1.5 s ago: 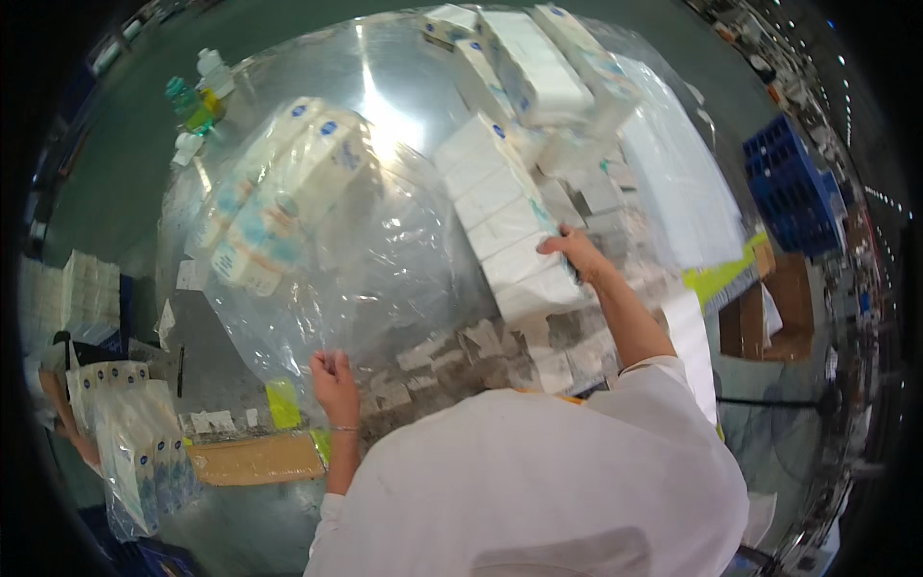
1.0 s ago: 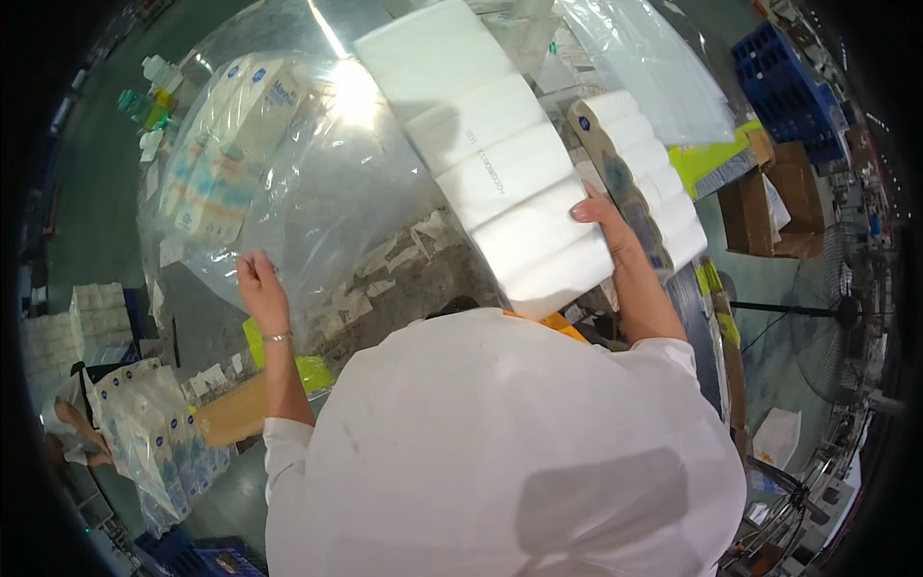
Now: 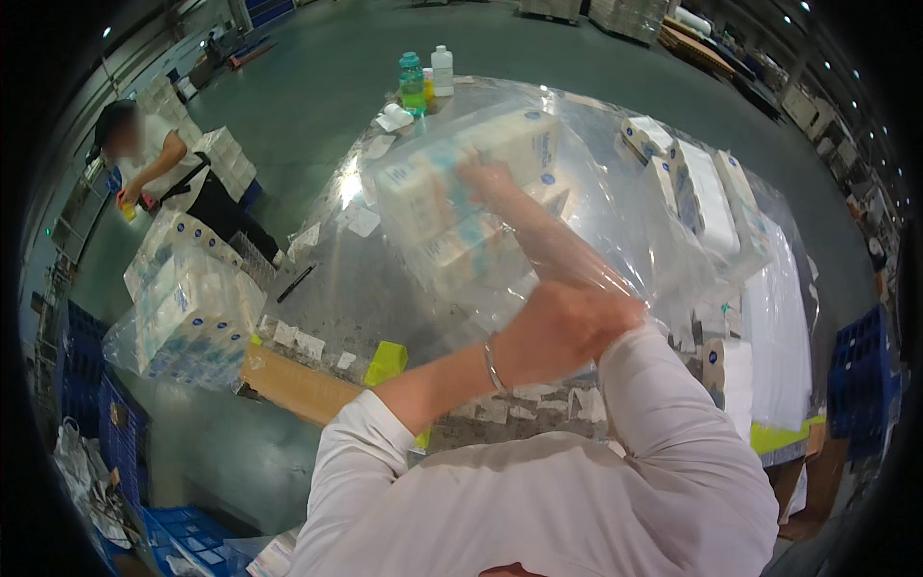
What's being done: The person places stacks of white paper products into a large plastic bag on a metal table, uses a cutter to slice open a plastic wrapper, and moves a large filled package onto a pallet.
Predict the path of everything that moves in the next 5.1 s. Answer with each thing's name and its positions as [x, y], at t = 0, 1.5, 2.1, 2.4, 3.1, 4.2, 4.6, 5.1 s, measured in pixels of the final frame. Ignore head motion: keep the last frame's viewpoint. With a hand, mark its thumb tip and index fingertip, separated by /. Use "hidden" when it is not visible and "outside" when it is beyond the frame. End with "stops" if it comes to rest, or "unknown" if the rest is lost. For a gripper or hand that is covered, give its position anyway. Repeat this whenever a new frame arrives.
large clear plastic bag: [519, 216] [492, 263] [497, 259] [497, 259] [519, 232] [453, 213] [495, 251] [495, 235]
pack of white paper rolls: [469, 173] [415, 149] stops
pack of white paper rolls: [728, 382] [691, 382] [641, 367] [647, 381] [620, 363] [457, 239] [498, 241] [498, 241]
pack of white paper rolls: [704, 199] [704, 199] [704, 199] [704, 199] [704, 199] [704, 199] [690, 189] [679, 202]
left hand: [621, 324]/[641, 305] [470, 288]/[465, 277] [612, 394]/[596, 378] [584, 388]/[591, 355] [471, 282]/[478, 269] [522, 357]/[529, 335] [462, 368]/[469, 350] [641, 309]/[646, 270]
right hand: [456, 169]/[467, 174] [693, 397]/[703, 389] [665, 379]/[649, 375] [661, 412]/[657, 386] [645, 347]/[610, 332] [431, 181]/[432, 182] [693, 249]/[705, 246] [683, 224]/[705, 232]

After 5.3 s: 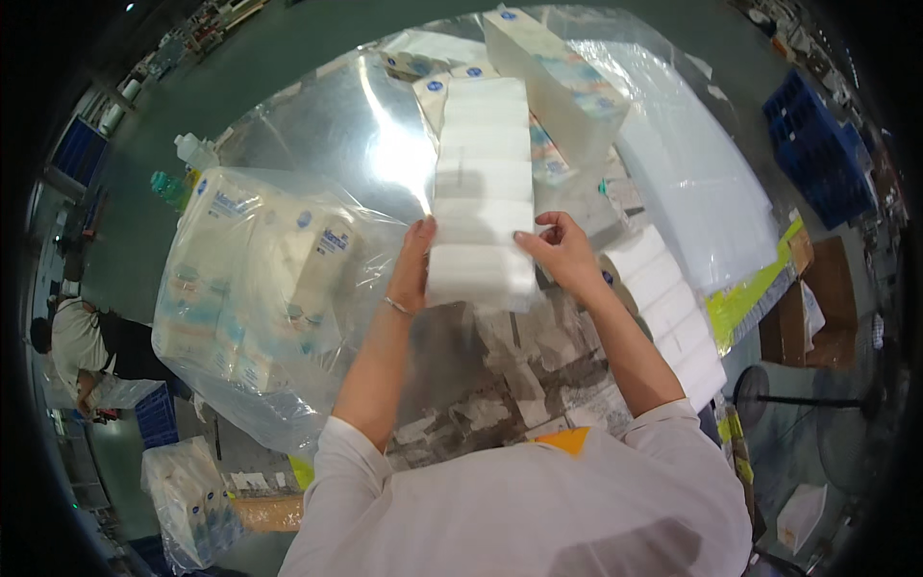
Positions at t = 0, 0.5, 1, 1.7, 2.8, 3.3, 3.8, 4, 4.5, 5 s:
large clear plastic bag: [281, 303] [281, 303] [266, 323] [241, 333] [310, 306] [310, 306] [310, 306] [286, 297] [285, 308] [314, 310]
pack of white paper rolls: [483, 195] [498, 261] [487, 383] [237, 251] [218, 273] stops
pack of white paper rolls: [666, 317] [666, 317] [666, 317] [666, 317] [602, 339] [640, 391] [595, 422] [526, 408] [511, 392] [495, 380]
left hand: [436, 223]/[440, 220] [474, 340]/[450, 297] [312, 407]/[300, 390] [289, 440]/[273, 429] [543, 354]/[542, 356] [612, 396]/[614, 383] [366, 425]/[322, 397] [364, 413]/[328, 382] [361, 414]/[363, 400] [376, 416]/[372, 401]
right hand: [521, 226]/[543, 215] [546, 290]/[532, 255] [556, 383]/[529, 358] [236, 248]/[253, 240] [632, 356]/[632, 343] [682, 369]/[642, 355] [662, 428]/[640, 428] [595, 401]/[586, 408] [587, 388]/[578, 392] [560, 381]/[547, 379]

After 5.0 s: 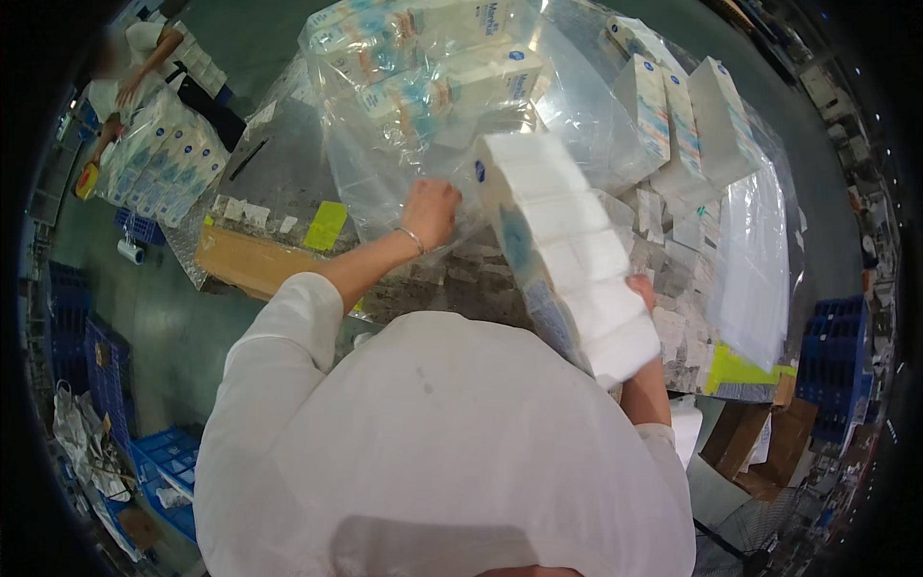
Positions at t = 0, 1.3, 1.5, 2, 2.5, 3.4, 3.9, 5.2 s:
large clear plastic bag: [447, 115] [436, 91] [411, 66] [434, 33] [433, 81] [435, 79] [432, 75] [461, 123]
pack of white paper rolls: [411, 36] [411, 36] [411, 36] [411, 36] [411, 36] [403, 14] [438, 13] [454, 4]
pack of white paper rolls: [565, 257] [493, 126] [449, 77] [417, 33] [424, 38] [427, 48] [438, 54] [454, 48]
pack of white paper rolls: [687, 430] [687, 430] [687, 430] [687, 430] [687, 430] [687, 430] [687, 430] [666, 293]
left hand: [443, 219]/[448, 206] [388, 175]/[386, 151] [416, 149]/[418, 128] [373, 92]/[388, 87] [374, 231]/[382, 219] [367, 140]/[355, 147] [362, 128]/[352, 129] [600, 269]/[594, 270]
right hand: [623, 283]/[607, 281] [536, 127]/[546, 113] [464, 52]/[508, 52] [409, 56]/[419, 34] [561, 110]/[579, 100] [528, 124]/[533, 128] [505, 150]/[505, 149] [649, 323]/[646, 325]

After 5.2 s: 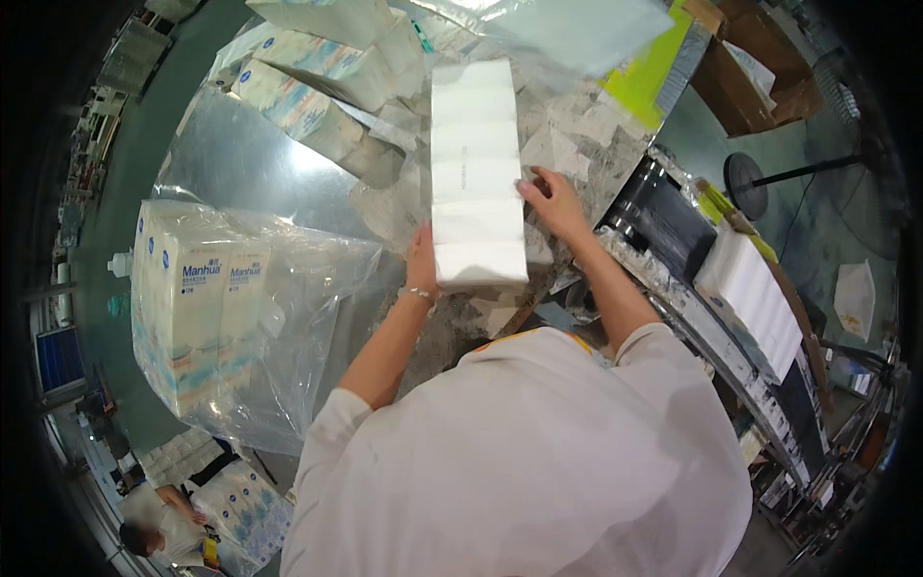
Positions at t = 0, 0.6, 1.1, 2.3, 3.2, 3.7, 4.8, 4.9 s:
large clear plastic bag: [260, 325] [260, 325] [249, 337] [213, 391] [269, 346] [269, 346] [238, 328] [238, 333]
pack of white paper rolls: [477, 173] [508, 198] [451, 344] [298, 365] [258, 337] stops
pack of white paper rolls: [750, 300] [750, 300] [750, 300] [750, 300] [564, 177] [557, 218] [431, 426] [409, 440]
left hand: [432, 225]/[439, 220] [388, 304]/[371, 280] [377, 387]/[356, 365] [297, 483]/[295, 483] [462, 281]/[458, 265] [511, 246]/[522, 242] [283, 382]/[260, 380] [275, 388]/[262, 382]
right hand: [523, 183]/[533, 174] [563, 199]/[551, 201] [525, 333]/[502, 334] [301, 363]/[304, 341] [590, 192]/[604, 177] [580, 210]/[551, 213] [471, 362]/[475, 359] [441, 379]/[449, 378]

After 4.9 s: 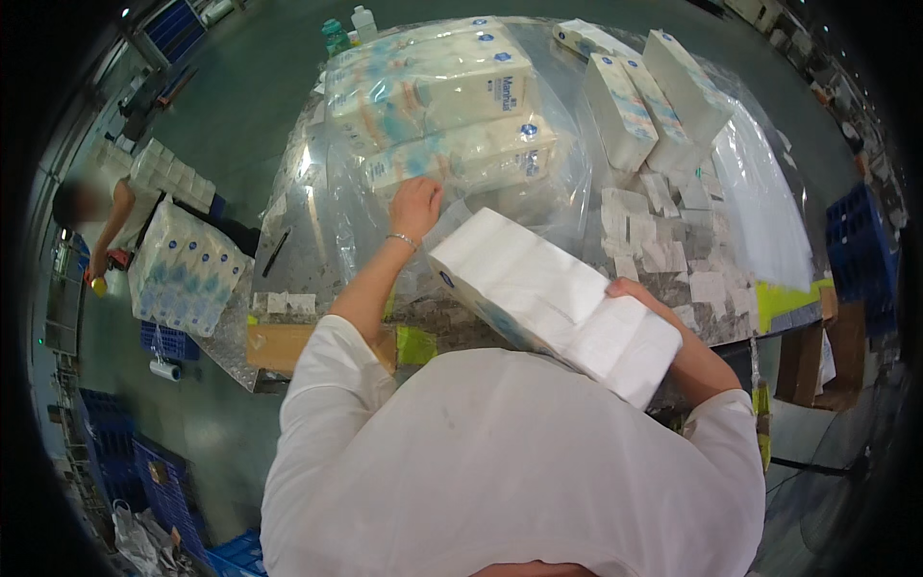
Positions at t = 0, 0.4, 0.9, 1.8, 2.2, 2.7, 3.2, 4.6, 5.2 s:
large clear plastic bag: [454, 144] [442, 118] [455, 121] [434, 126] [453, 107] [455, 126] [450, 140] [437, 149] [445, 145]
pack of white paper rolls: [555, 303] [513, 259] [483, 254] [449, 146] [449, 128] [458, 111] [448, 109] stops
pack of white paper rolls: [620, 113] [620, 113] [620, 113] [620, 113] [620, 113] [620, 113] [620, 113] [621, 239] [527, 232]
left hand: [434, 197]/[432, 182] [436, 140]/[420, 122] [384, 194]/[373, 175] [368, 201]/[369, 208] [401, 178]/[371, 169] [359, 169]/[347, 154] [343, 216]/[343, 219] [349, 199]/[345, 196] [373, 237]/[365, 229]
right hand: [608, 289]/[589, 304] [563, 243]/[530, 240] [521, 244]/[492, 229] [475, 125]/[511, 126] [480, 104]/[509, 105] [438, 142]/[432, 134] [499, 186]/[507, 183] [674, 302]/[656, 265] [548, 234]/[567, 227]

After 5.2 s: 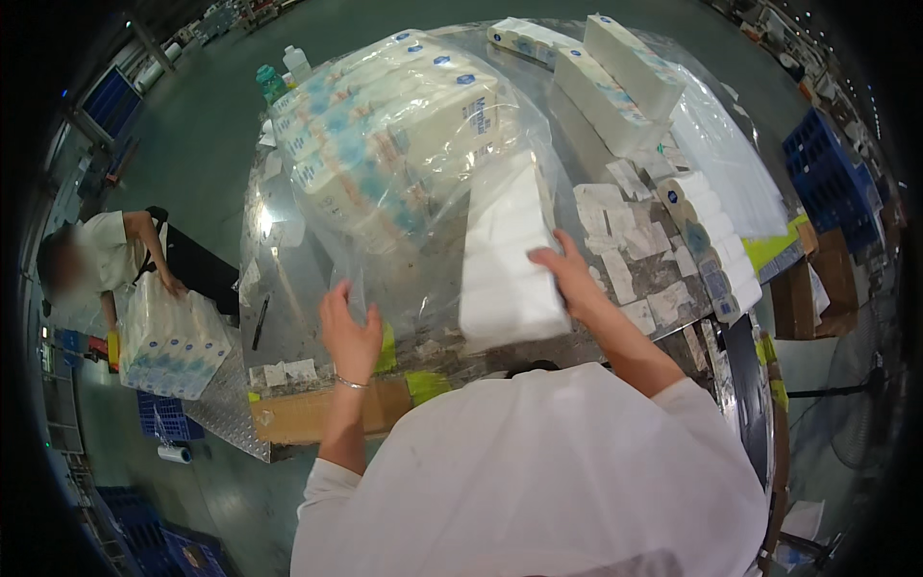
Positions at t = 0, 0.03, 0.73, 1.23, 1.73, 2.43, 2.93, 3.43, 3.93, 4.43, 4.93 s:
pack of white paper rolls: [509, 252] [504, 247] [439, 212] stops
pack of white paper rolls: [710, 245] [710, 245] [716, 232] [692, 222] [713, 233] [608, 319] [656, 248] [628, 204] [570, 218] [584, 207] [591, 221]
green and white cutter: [660, 149] [660, 149] [660, 149] [660, 149] [660, 149] [660, 149] [660, 149] [660, 149] [661, 153] [686, 151] [623, 300]
left hand: [358, 296]/[348, 290] [360, 303]/[349, 297] [392, 324]/[396, 336] [623, 230]/[616, 233] [653, 224]/[647, 243] [550, 343]/[543, 288] [597, 309]/[582, 260] [579, 297]/[560, 263] [553, 327]/[526, 288] [560, 318]/[530, 273] [560, 303]/[550, 268]
right hand: [533, 253]/[546, 237] [524, 247]/[547, 232] [711, 232]/[732, 233] [678, 257]/[681, 257] [698, 236]/[669, 236] [648, 275]/[634, 253] [645, 236]/[617, 233] [610, 237]/[603, 232] [668, 153]/[673, 153] [680, 149]/[677, 155] [637, 337]/[625, 331]

